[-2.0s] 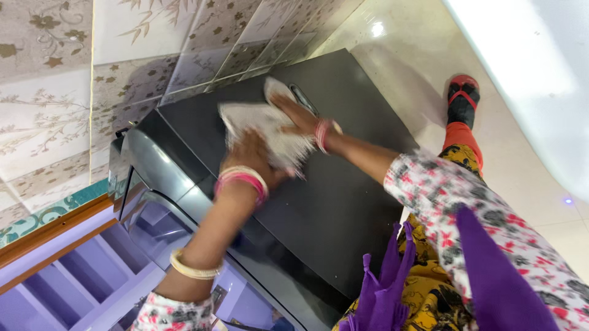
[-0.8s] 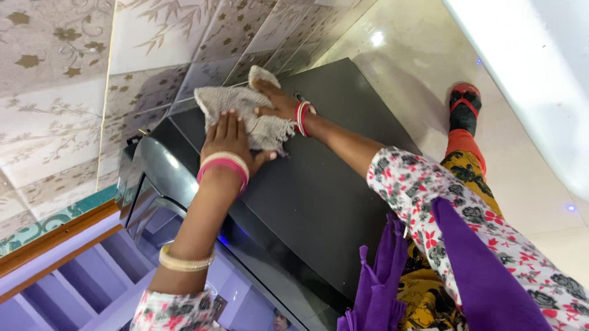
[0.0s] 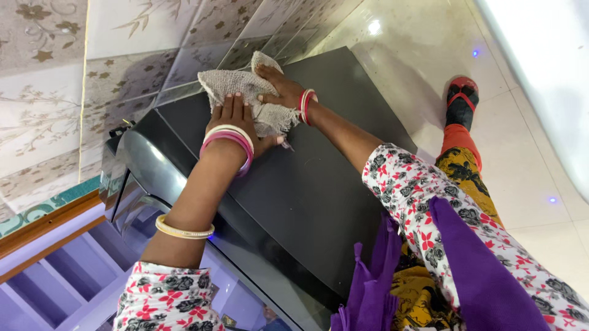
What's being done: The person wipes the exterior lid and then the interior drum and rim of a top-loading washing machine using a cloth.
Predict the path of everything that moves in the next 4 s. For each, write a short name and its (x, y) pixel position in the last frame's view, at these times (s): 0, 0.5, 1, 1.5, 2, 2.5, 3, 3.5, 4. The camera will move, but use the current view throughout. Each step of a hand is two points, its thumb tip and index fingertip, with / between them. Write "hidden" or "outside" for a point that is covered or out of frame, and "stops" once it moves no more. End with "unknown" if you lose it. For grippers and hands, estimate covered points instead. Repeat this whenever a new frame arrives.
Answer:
beige woven cloth: (253, 97) (413, 152) (390, 108) (347, 52) (513, 225) outside outside outside outside
glass washing machine lid with dark frame: (198, 280) (198, 280) (198, 280) (198, 280) (198, 280) (198, 280) (198, 280) (198, 280) (155, 309)
left hand: (282, 141)/(246, 99) (454, 215)/(411, 150) (427, 151)/(381, 99) (401, 115)/(345, 51) outside/(512, 243) outside outside outside outside
right hand: (261, 100)/(258, 69) (406, 153)/(408, 117) (383, 111)/(382, 81) (353, 63)/(353, 28) (495, 193)/(482, 161) outside outside outside outside

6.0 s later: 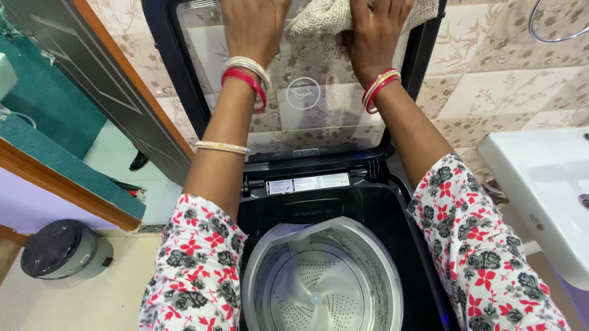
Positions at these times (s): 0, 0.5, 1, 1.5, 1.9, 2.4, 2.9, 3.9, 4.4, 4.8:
beige woven cloth: (345, 14) (276, 23) (206, 42) (197, 24) (332, 11) (313, 18) (219, 37) (230, 63) (298, 66) (357, 86)
glass washing machine lid with dark frame: (302, 69) (295, 53) stops
left hand: outside/(269, 0) (245, 80)/(203, 56) (241, 90)/(198, 67) (238, 67)/(183, 33) (349, 63)/(321, 0) (326, 70)/(296, 16) (248, 88)/(201, 53) (258, 111)/(218, 68) (321, 115)/(288, 71) (360, 136)/(348, 86)
right hand: (350, 34)/outside (256, 52)/(251, 2) (201, 64)/(184, 21) (211, 46)/outside (331, 34)/outside (311, 31)/outside (224, 56)/(199, 24) (242, 84)/(232, 53) (302, 94)/(306, 59) (349, 106)/(369, 75)

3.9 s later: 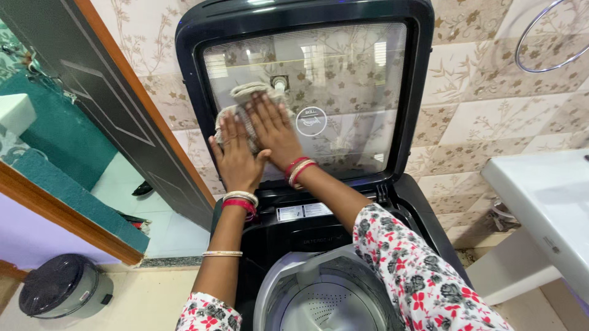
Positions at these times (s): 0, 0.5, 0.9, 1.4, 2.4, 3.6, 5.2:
beige woven cloth: (250, 112) (309, 112) (363, 128) (251, 152) (290, 177) (379, 120) (385, 16)
left hand: (275, 153)/(240, 117) (332, 155)/(301, 117) (369, 173)/(355, 128) (263, 191)/(231, 162) (296, 214)/(274, 174) (379, 161)/(360, 115) (406, 41)/outside
right hand: (259, 129)/(251, 103) (313, 135)/(316, 106) (356, 145)/(373, 118) (259, 165)/(252, 143) (285, 192)/(296, 164) (377, 134)/(380, 120) (389, 17)/(393, 13)

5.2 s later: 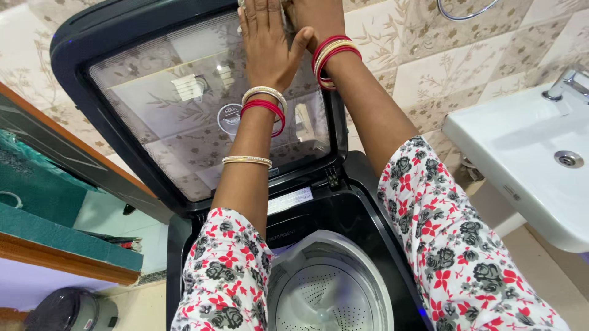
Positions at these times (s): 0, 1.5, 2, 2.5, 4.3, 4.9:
beige woven cloth: (285, 7) (273, 31) (140, 66) (145, 148) (164, 182) (214, 96)
left hand: (311, 32)/outside (286, 48)/outside (190, 93)/(138, 76) (195, 161)/(139, 152) (181, 178)/(107, 175) (241, 94)/(192, 70)

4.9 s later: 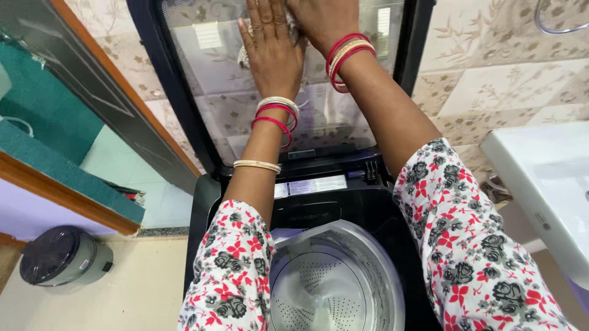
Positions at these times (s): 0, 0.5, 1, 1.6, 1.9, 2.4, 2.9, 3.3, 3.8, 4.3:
beige woven cloth: (281, 28) (380, 31) (364, 143) (266, 157) (331, 148) (263, 129) (371, 83) (250, 70) (390, 15) (242, 9)
left hand: (305, 32)/outside (377, 66)/(381, 23) (348, 167)/(359, 139) (259, 183)/(254, 152) (315, 167)/(323, 141) (253, 154)/(253, 129) (343, 111)/(349, 80) (258, 108)/(233, 84) (362, 66)/(366, 19) (249, 67)/(220, 43)

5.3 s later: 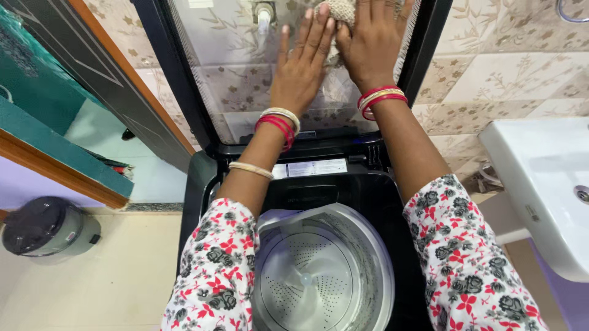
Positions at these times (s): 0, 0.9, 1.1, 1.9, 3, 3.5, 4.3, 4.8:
beige woven cloth: (342, 18) (238, 154) (252, 153) (262, 186) (271, 176) (284, 183) (197, 238) (198, 211)
left hand: (319, 60)/(325, 20) (236, 185)/(223, 156) (251, 183)/(239, 154) (252, 203)/(254, 179) (266, 207)/(259, 181) (292, 201)/(285, 180) (198, 268)/(211, 236) (216, 250)/(210, 209)
right hand: (337, 26)/outside (237, 164)/(239, 139) (251, 164)/(250, 142) (259, 194)/(269, 176) (265, 181)/(262, 164) (292, 186)/(291, 166) (204, 262)/(215, 234) (201, 238)/(210, 214)

